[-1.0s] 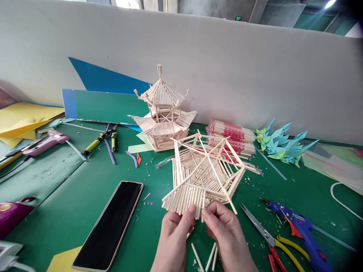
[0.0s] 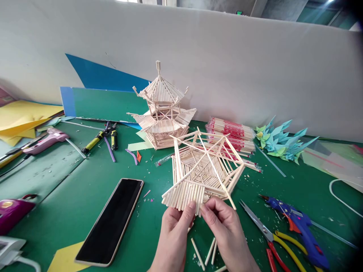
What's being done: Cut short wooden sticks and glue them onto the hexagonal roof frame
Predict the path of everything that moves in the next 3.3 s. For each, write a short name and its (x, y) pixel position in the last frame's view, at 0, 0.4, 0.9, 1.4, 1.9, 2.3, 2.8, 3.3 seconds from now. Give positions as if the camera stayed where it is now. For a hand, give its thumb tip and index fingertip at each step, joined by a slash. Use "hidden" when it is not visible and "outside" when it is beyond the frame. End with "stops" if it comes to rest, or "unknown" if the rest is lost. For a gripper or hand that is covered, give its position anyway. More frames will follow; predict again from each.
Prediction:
left hand: (196, 200)/(194, 215) (198, 202)/(191, 218) (201, 205)/(200, 207) (197, 203)/(198, 205) (203, 220)/(199, 218) (201, 215)/(200, 215) (210, 239)/(200, 249) outside
right hand: (202, 205)/(207, 223) (203, 206)/(206, 222) (202, 206)/(204, 222) (202, 206)/(204, 222) (215, 227)/(210, 237) (220, 232)/(214, 243) (236, 242)/(241, 265) (302, 252)/(301, 237)

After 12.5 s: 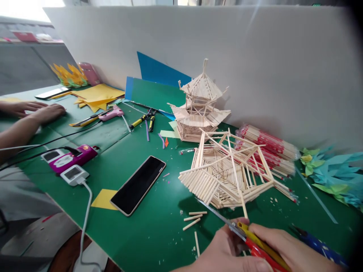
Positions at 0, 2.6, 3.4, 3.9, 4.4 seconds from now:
scissors with red and yellow handles: (240, 230) outside (279, 268) stops
left hand: outside/(260, 235) (214, 197)/(212, 195) (217, 196)/(210, 203) (200, 181)/(196, 195) (203, 184)/(197, 193)
right hand: (256, 271)/(236, 244) (242, 249)/(237, 242) (213, 187)/(210, 194) (214, 185)/(213, 199) (213, 185)/(211, 198)

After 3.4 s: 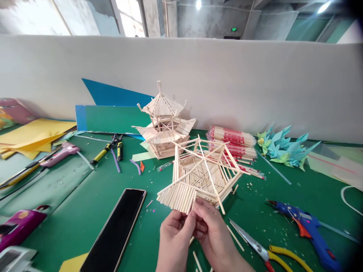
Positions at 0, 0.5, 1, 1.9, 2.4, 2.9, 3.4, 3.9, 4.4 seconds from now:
hexagonal wooden stick roof frame: (202, 175) (202, 174) (202, 174) (202, 174) (202, 173) (203, 174) (202, 173) (202, 173) (211, 180)
left hand: (200, 210)/(196, 221) (182, 202)/(182, 218) (185, 204)/(183, 215) (188, 205)/(186, 214) (190, 206)/(187, 213) (189, 206)/(185, 217) (192, 210)/(187, 217) (192, 208)/(188, 218) (219, 224)/(215, 239)
right hand: (195, 203)/(194, 210) (195, 201)/(199, 214) (194, 200)/(197, 213) (194, 203)/(193, 214) (191, 202)/(191, 213) (193, 200)/(195, 213) (193, 198)/(194, 211) (217, 219)/(225, 224) (239, 212)/(235, 203)

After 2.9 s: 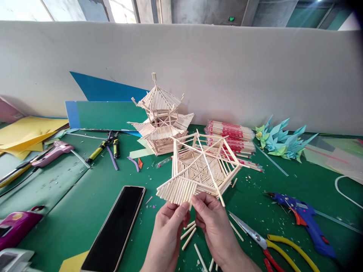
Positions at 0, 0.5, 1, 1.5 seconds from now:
hexagonal wooden stick roof frame: (202, 169) (201, 168) (202, 169) (210, 175)
left hand: (189, 202)/(186, 213) (192, 205)/(187, 213) (192, 203)/(188, 214) (220, 218)/(216, 233)
right hand: (192, 195)/(195, 208) (193, 194)/(194, 206) (217, 213)/(225, 218) (238, 206)/(235, 196)

